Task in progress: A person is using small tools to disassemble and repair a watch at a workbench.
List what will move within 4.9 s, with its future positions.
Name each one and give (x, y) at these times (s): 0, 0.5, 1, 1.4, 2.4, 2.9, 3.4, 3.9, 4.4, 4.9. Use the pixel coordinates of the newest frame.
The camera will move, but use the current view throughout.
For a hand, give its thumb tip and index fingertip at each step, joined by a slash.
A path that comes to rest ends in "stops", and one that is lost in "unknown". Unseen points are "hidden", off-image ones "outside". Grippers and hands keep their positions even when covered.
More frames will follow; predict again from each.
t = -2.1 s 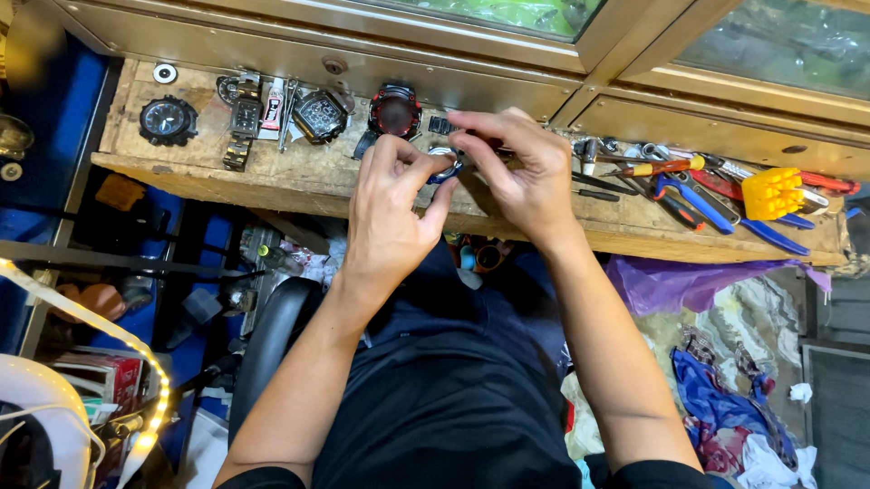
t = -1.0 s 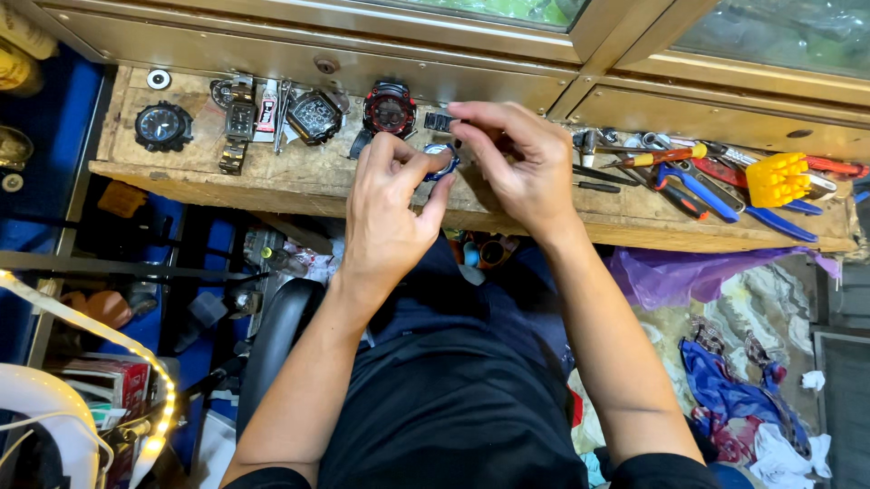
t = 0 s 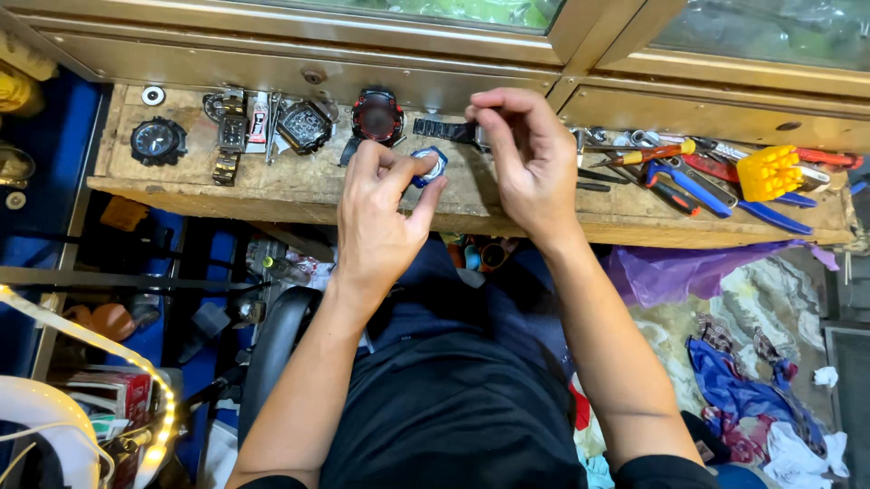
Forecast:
left hand: (442, 178)/(434, 158) (425, 184)/(424, 150) (429, 181)/(420, 156) (420, 181)/(422, 157) stops
right hand: (481, 118)/(474, 107) (461, 169)/(459, 159) (453, 169)/(454, 165) (439, 172)/(437, 167) (434, 171)/(427, 169) (429, 170)/(423, 171) (436, 179)/(427, 175) (458, 147)/(437, 133) (436, 162)/(435, 156) (438, 174)/(436, 169)

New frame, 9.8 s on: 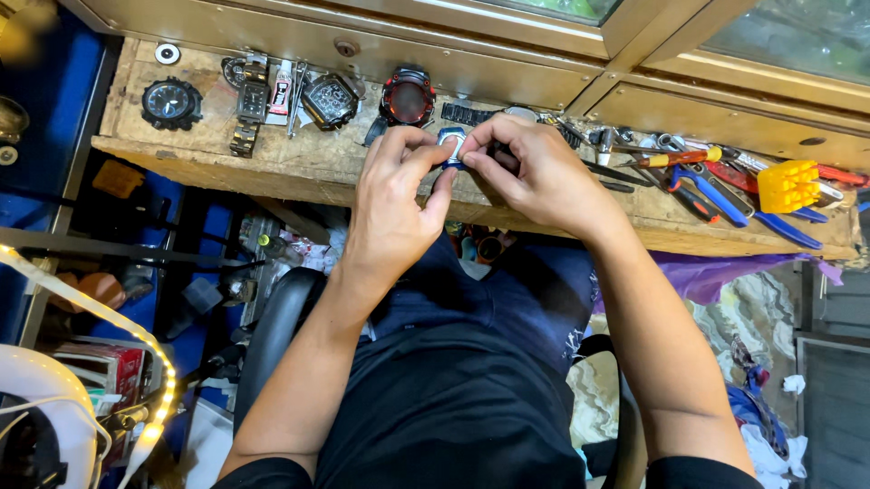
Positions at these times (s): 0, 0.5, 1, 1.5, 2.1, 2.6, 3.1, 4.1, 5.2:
right hand: (471, 161)/(468, 155) (468, 158)/(466, 148) (483, 136)/(473, 131) (516, 154)/(513, 148) (511, 161)/(516, 156) (507, 153)/(510, 151) (501, 154)/(498, 148) (469, 157)/(470, 150) (467, 158)/(475, 156)

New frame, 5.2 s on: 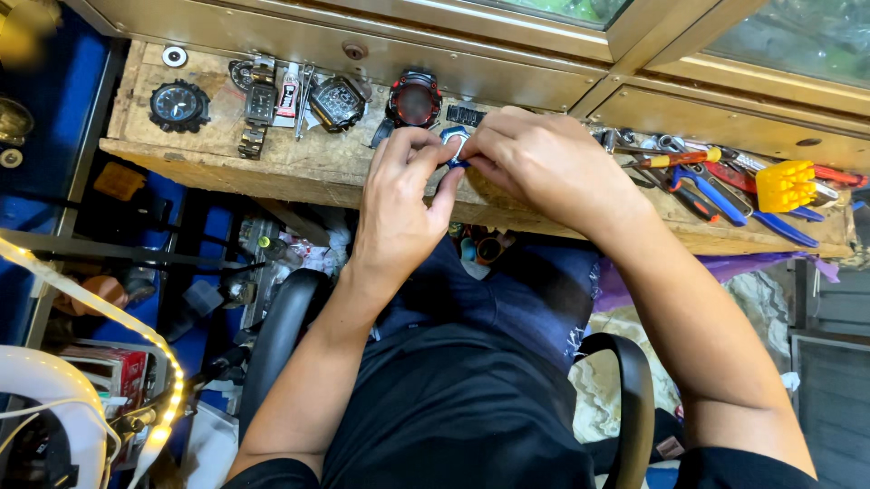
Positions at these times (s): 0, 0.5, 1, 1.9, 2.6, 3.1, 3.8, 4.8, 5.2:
small precision screwdriver: hidden hidden hidden hidden (534, 108) (503, 125) (500, 127) (472, 137) hidden
right hand: (472, 159)/(480, 157) (479, 165)/(472, 166) (475, 168)/(470, 167) (479, 164)/(474, 158) (536, 110)/(511, 71) (502, 121)/(502, 87) (500, 122)/(495, 93) (483, 140)/(494, 133) (488, 143)/(496, 140)

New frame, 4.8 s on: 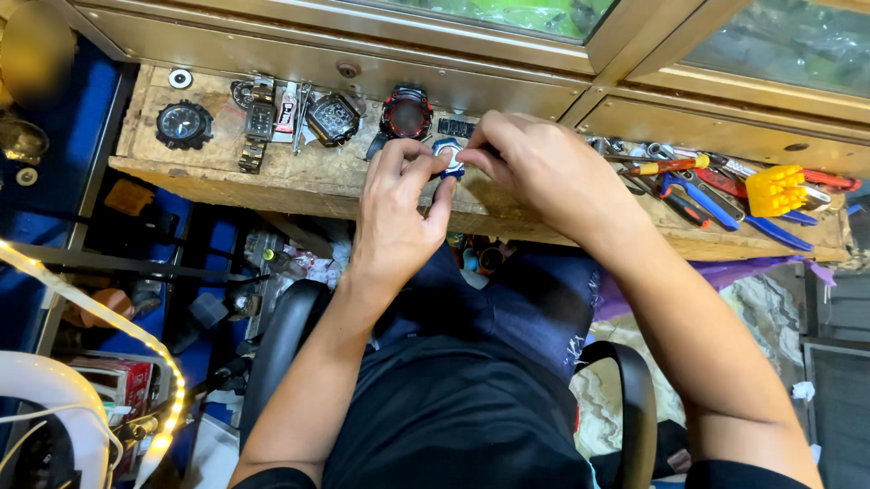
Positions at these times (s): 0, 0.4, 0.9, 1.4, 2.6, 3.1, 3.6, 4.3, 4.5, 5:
right hand: (471, 151)/(482, 144) (476, 153)/(485, 150) (465, 158)/(484, 149) (468, 156)/(480, 143) (459, 153)/(510, 160) (473, 140)/(486, 134) (459, 163)/(494, 151) (467, 159)/(466, 157) (475, 163)/(477, 163) (452, 168)/(469, 143)

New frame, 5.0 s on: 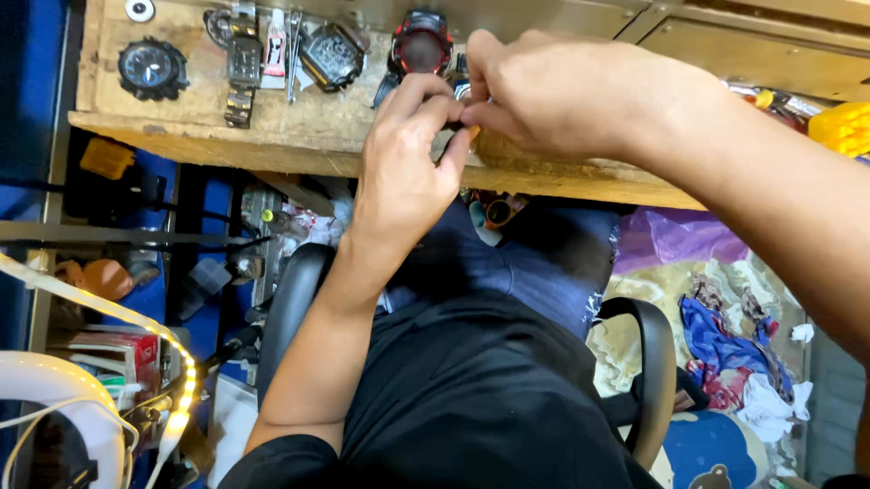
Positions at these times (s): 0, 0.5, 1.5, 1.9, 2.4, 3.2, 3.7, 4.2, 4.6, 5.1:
blue watch case with silver back: (461, 98) (467, 101) (465, 97) (473, 99) (471, 99) (510, 109) (532, 71) (553, 85) (565, 84) (559, 50)
small precision screwdriver: hidden hidden hidden hidden hidden (681, 77) (681, 65) (721, 62) (725, 65) hidden
left hand: (468, 127)/(463, 117) (473, 123)/(467, 114) (466, 122)/(469, 115) (472, 120)/(474, 114) (471, 125)/(476, 114) (503, 116)/(505, 100) (523, 57)/(519, 59) (549, 50)/(547, 22) (559, 71)/(556, 57) (566, 74)/(559, 65)
right hand: (473, 114)/(492, 82) (490, 104)/(501, 96) (483, 101)/(496, 99) (512, 111)/(514, 74) (503, 105)/(483, 93) (666, 81)/(668, 69) (705, 78)/(700, 69) (752, 85)/(730, 81) (761, 77)/(740, 76) (732, 93)/(712, 97)

